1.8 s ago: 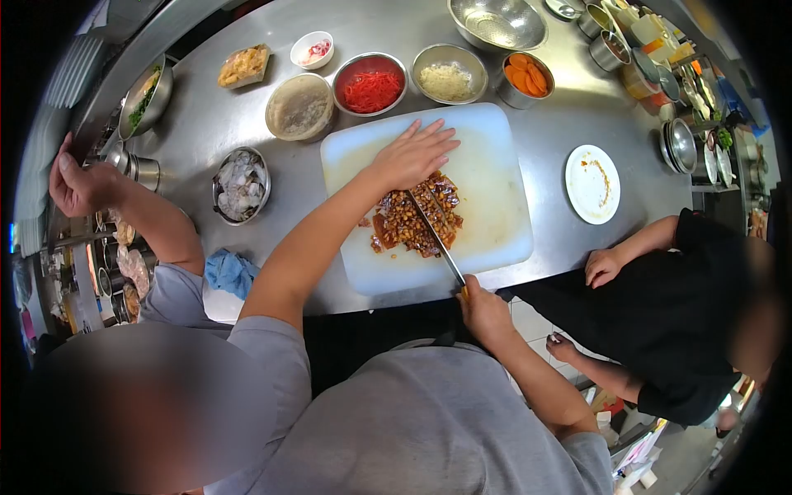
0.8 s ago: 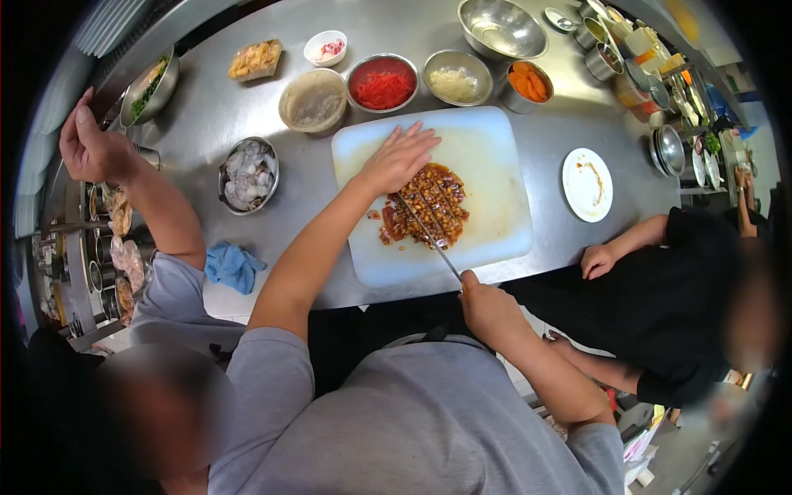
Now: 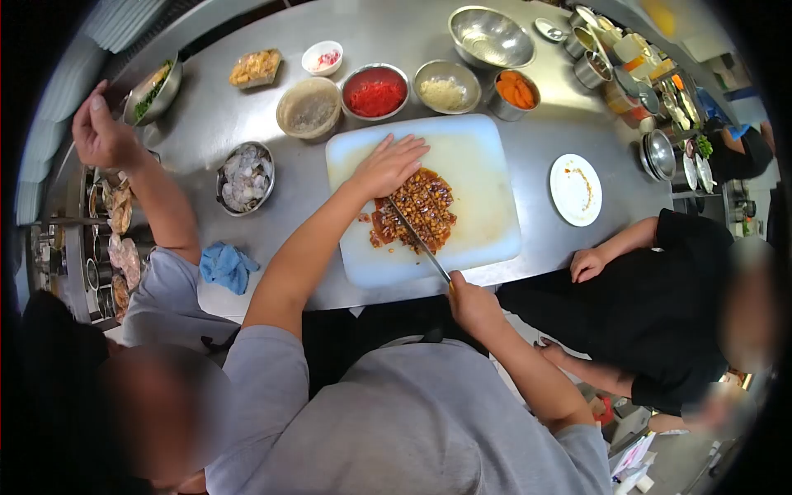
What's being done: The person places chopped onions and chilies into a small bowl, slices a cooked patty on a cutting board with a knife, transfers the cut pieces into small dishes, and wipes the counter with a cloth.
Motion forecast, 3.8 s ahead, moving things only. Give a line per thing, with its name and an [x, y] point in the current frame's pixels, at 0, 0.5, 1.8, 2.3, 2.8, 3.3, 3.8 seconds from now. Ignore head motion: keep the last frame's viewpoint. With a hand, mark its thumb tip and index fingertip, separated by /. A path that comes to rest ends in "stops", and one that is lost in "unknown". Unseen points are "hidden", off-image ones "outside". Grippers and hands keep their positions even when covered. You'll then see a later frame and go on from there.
yellow-handled knife: [428, 251] [453, 283] [426, 373] [325, 269] [310, 251] stops
blue cloth: [226, 267] [226, 267] [229, 261] [272, 267] [278, 268] stops
left hand: [416, 165]/[424, 148] [404, 128]/[416, 120] [240, 258]/[218, 260] [271, 271]/[253, 267] [301, 289]/[280, 287] [164, 215]/[167, 200] [351, 303]/[346, 299]
right hand: [449, 293]/[457, 283] [467, 336]/[474, 324] [446, 406]/[450, 391] [332, 314]/[331, 284] [370, 345]/[367, 330] [464, 349]/[463, 343] [494, 331]/[490, 319]

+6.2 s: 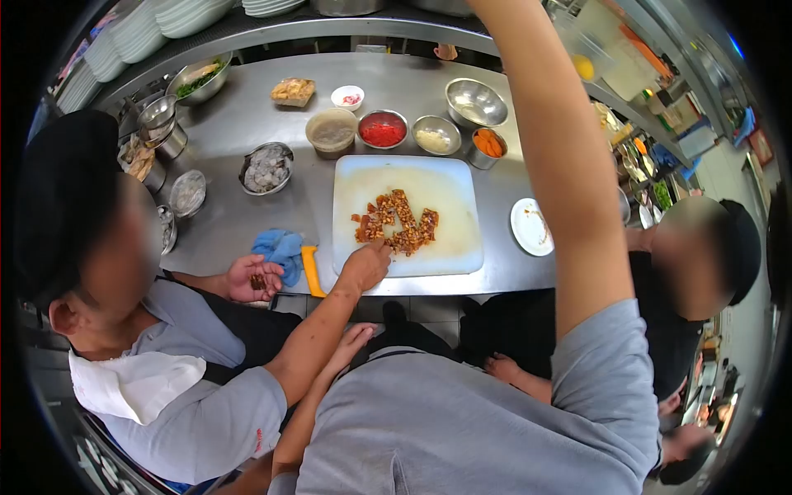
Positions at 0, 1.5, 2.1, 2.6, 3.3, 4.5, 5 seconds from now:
small portion of cut patty pieces: [427, 223] [426, 220] [455, 186] [454, 187] stops
left hand: [370, 331]/[377, 329] [322, 354]/[324, 355] [337, 361]/[338, 365] [340, 358]/[340, 363] [335, 359]/[337, 362] [344, 357]/[343, 357] [345, 357]/[344, 358]
right hand: outside [429, 217]/[435, 214] [449, 190]/[455, 184] [405, 217]/[411, 201] [447, 199]/[454, 191] [451, 190]/[449, 175] [474, 192]/[478, 182]

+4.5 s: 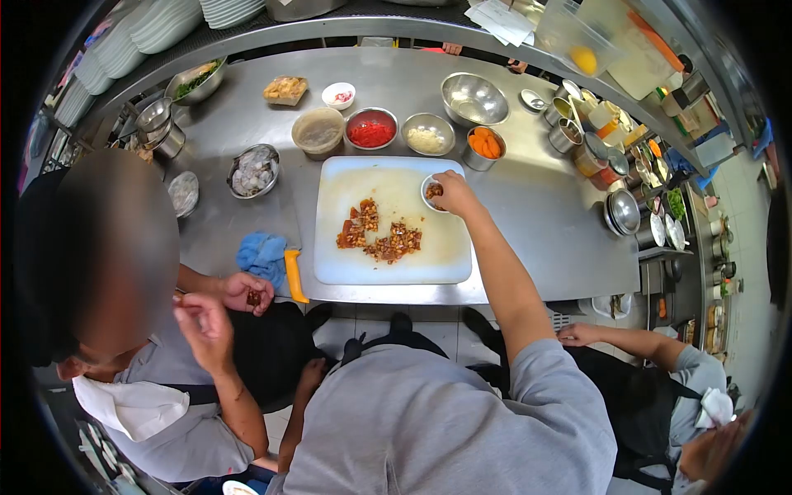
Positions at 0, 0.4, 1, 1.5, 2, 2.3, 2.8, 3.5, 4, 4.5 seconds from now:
small round white dish: [439, 193] [439, 193] [442, 196] [465, 260] [484, 377] [484, 454] outside [506, 449] [451, 393] [441, 373]
small portion of cut patty pieces: [434, 191] [440, 195] [440, 197] [462, 261] [478, 376] [479, 452] outside [510, 445] [458, 388] [448, 368]
left hand: [326, 360]/[326, 360] [328, 360]/[328, 361] [335, 348]/[336, 349] [385, 324]/[387, 322] [402, 355]/[399, 354] [395, 373]/[392, 370] [388, 363]/[389, 359] [395, 345]/[397, 344] [367, 255]/[368, 243] [388, 246]/[383, 234]
right hand: [438, 195]/[437, 178] [465, 197]/[471, 186] [458, 203]/[460, 200] [481, 272]/[482, 266] [489, 390]/[494, 384] [485, 463]/[490, 458] outside [509, 450]/[514, 445] [464, 396]/[468, 390] [454, 376]/[459, 370]

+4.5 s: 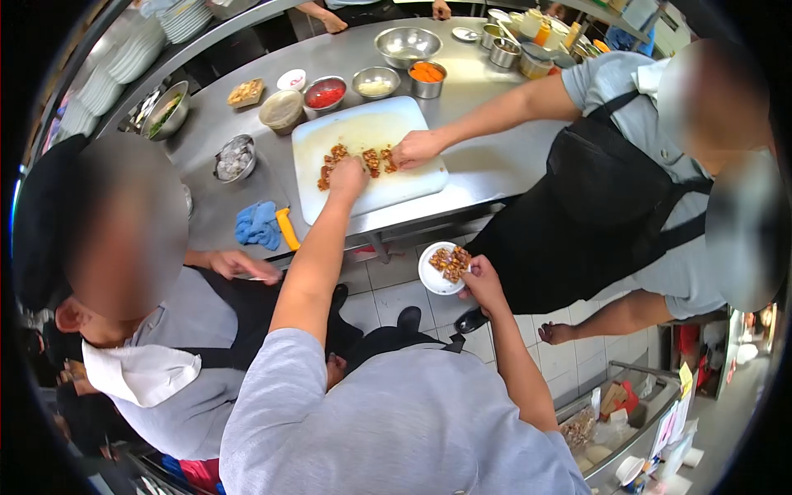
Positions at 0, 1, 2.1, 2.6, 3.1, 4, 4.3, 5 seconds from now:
small round white dish: [444, 267] [511, 319] [635, 451] [646, 443] stops
small portion of cut patty pieces: [450, 262] [521, 318] [634, 451] [644, 443] stops
left hand: [363, 174]/[356, 166] [511, 307]/[536, 304] [490, 365]/[496, 359] [494, 381]/[496, 371] [519, 386]/[521, 378] [555, 378]/[553, 369] [567, 383]/[565, 373] [532, 373]/[527, 365]
right hand: [462, 274]/[465, 267] [517, 321]/[522, 318] [626, 457]/[625, 456] [637, 447]/[637, 446] [632, 452]/[632, 452] [654, 422]/[652, 418] [673, 397]/[674, 394] [654, 413]/[652, 408]

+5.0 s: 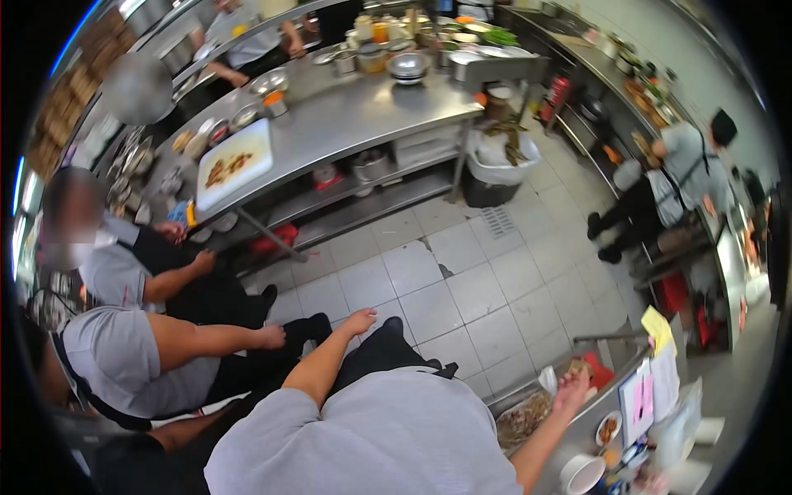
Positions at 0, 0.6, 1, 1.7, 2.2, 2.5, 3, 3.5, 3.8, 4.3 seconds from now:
left hand: [374, 319]/[375, 313] [324, 291]/[323, 291] [234, 183]/[227, 188] [251, 179]/[240, 185] [297, 222]/[286, 231] [295, 240]/[287, 250] [297, 204]/[280, 211] [396, 278]/[388, 288] [374, 290]/[367, 302] [286, 304]/[279, 312]
right hand: [583, 370]/[581, 365] [419, 259]/[416, 252] [338, 198]/[335, 195] [290, 144]/[285, 147] [308, 144]/[302, 148] [301, 144]/[294, 146] [255, 155]/[250, 155] [309, 183]/[311, 179] [317, 186]/[303, 189] [270, 222]/[261, 227]

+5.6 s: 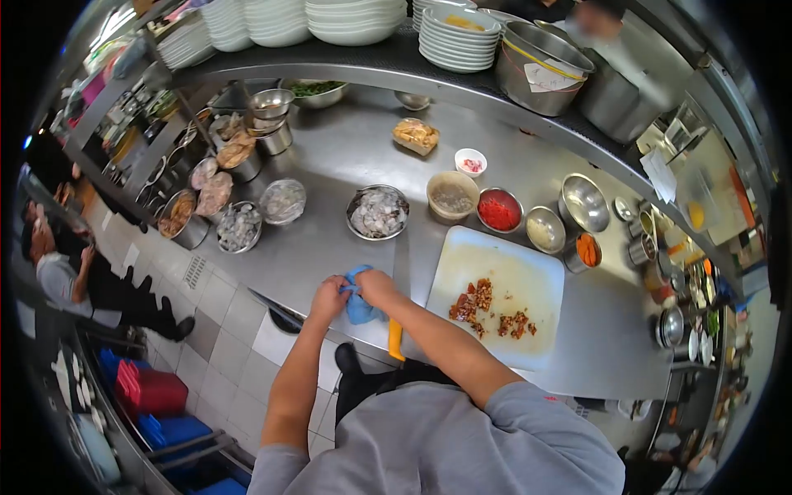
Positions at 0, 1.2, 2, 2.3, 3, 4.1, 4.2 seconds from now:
blue cloth: [359, 295] [367, 262] stops
square white bowl: outside outside [358, 1] outside [272, 182] [314, 277] [312, 267]
left hand: [347, 292]/[346, 285] [284, 223]/[292, 206] outside [328, 5]/[332, 0] [253, 222]/[259, 217] [303, 304]/[305, 302] [300, 293]/[304, 290]
right hand: [360, 291]/[360, 284] [351, 361]/[359, 352] [349, 369]/[355, 362] [350, 358]/[354, 352] [336, 202]/[345, 193] [352, 277]/[351, 273] [357, 272]/[360, 266]

